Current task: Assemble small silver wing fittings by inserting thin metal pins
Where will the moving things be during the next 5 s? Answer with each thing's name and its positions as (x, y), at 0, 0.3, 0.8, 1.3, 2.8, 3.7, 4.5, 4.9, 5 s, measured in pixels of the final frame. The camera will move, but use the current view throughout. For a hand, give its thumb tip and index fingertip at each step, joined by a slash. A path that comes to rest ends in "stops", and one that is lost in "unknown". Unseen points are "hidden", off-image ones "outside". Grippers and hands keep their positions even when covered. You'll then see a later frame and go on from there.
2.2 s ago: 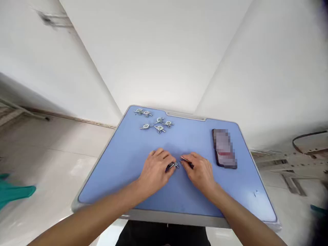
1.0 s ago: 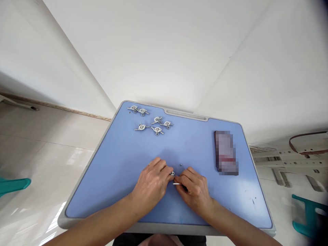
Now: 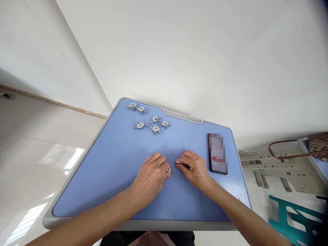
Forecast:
thin metal screwdriver: (183, 164) (181, 166) (177, 168) (176, 161) (178, 171) (177, 170) (171, 171) (176, 171) (177, 172)
right hand: (177, 163)/(174, 163) (175, 165)/(175, 168) (172, 169)/(171, 172) (171, 173)/(176, 168) (195, 177)/(186, 174) (194, 178)/(185, 173) (187, 173)/(183, 178) (183, 175)/(184, 174) (184, 179)/(182, 174)

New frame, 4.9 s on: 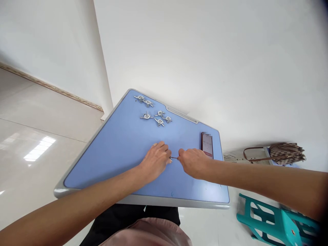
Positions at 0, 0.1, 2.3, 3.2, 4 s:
right hand: (184, 160)/(184, 161) (184, 164)/(182, 161) (176, 159)/(172, 159) (189, 160)/(183, 160) (185, 160)/(183, 162)

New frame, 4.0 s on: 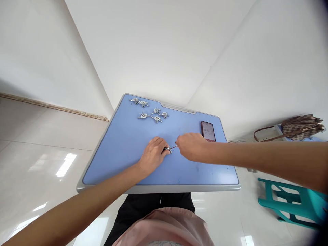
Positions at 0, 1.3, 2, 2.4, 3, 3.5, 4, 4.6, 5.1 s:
small silver wing fitting: (167, 148) (168, 148) (169, 150) (170, 149) (170, 149) (170, 149) (169, 146) (180, 147) (180, 137)
thin metal screwdriver: (176, 146) (173, 145) (175, 147) (177, 147) (176, 148) (176, 149) (189, 141) (190, 148) (183, 135)
left hand: (168, 149)/(168, 150) (169, 150)/(168, 151) (168, 151)/(170, 151) (169, 151)/(170, 150) (169, 151)/(170, 151) (169, 151)/(170, 151) (173, 150)/(174, 146) (184, 150)/(182, 144) (183, 140)/(179, 138)
right hand: (184, 148)/(183, 151) (177, 146)/(180, 143) (177, 145)/(180, 141) (181, 145)/(185, 145) (180, 149)/(182, 146) (176, 150)/(181, 147) (191, 139)/(190, 145) (194, 145)/(189, 142) (183, 138)/(183, 139)

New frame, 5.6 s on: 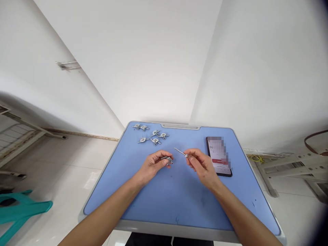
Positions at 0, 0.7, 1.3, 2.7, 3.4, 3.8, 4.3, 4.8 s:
small silver wing fitting: (168, 159) (169, 162) (169, 165) (173, 173) (171, 169) (171, 170) (170, 173) (167, 171)
thin metal screwdriver: (184, 154) (183, 160) (183, 163) (179, 165) (177, 163) (178, 169) (177, 172) (179, 165)
left hand: (170, 159)/(172, 156) (170, 163)/(173, 160) (170, 167)/(173, 164) (172, 173)/(177, 170) (174, 173)/(174, 168) (173, 172)/(174, 170) (174, 172)/(171, 175) (171, 168)/(170, 167)
right hand: (188, 157)/(184, 156) (184, 161)/(182, 164) (182, 163)/(180, 166) (174, 167)/(178, 167) (177, 166)/(178, 166) (176, 173)/(176, 172) (176, 176)/(178, 180) (181, 171)/(181, 174)

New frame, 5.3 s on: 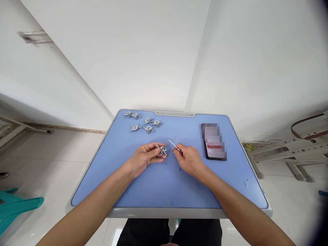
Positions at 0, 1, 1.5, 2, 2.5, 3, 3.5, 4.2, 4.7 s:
left hand: (163, 149)/(165, 147) (169, 156)/(167, 152) (166, 155)/(168, 150) (166, 155)/(168, 145) (165, 154)/(168, 152) (164, 153)/(169, 150) (167, 154)/(169, 147) (165, 157)/(172, 150) (168, 157)/(171, 148)
right hand: (175, 151)/(175, 155) (168, 157)/(171, 160) (170, 151)/(172, 152) (170, 152)/(172, 149) (169, 154)/(169, 153) (170, 154)/(170, 155) (172, 149)/(170, 152) (168, 155)/(169, 155) (171, 152)/(172, 155)

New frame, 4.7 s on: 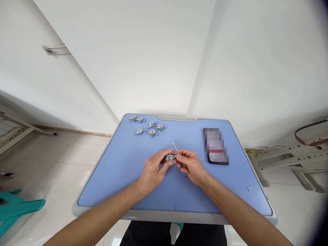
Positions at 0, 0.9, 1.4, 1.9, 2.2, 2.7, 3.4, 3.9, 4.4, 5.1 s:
small silver wing fitting: (170, 158) (173, 155) (176, 154) (183, 155) (180, 152) (176, 153) (166, 147) (167, 149) (168, 154) (170, 156)
right hand: (174, 155)/(176, 159) (176, 152)/(177, 154) (179, 153)/(180, 153) (183, 162)/(181, 159) (180, 155)/(181, 155) (178, 152)/(178, 156) (180, 151)/(180, 152) (181, 151)/(178, 153) (183, 154)/(178, 153) (181, 157)/(180, 156)

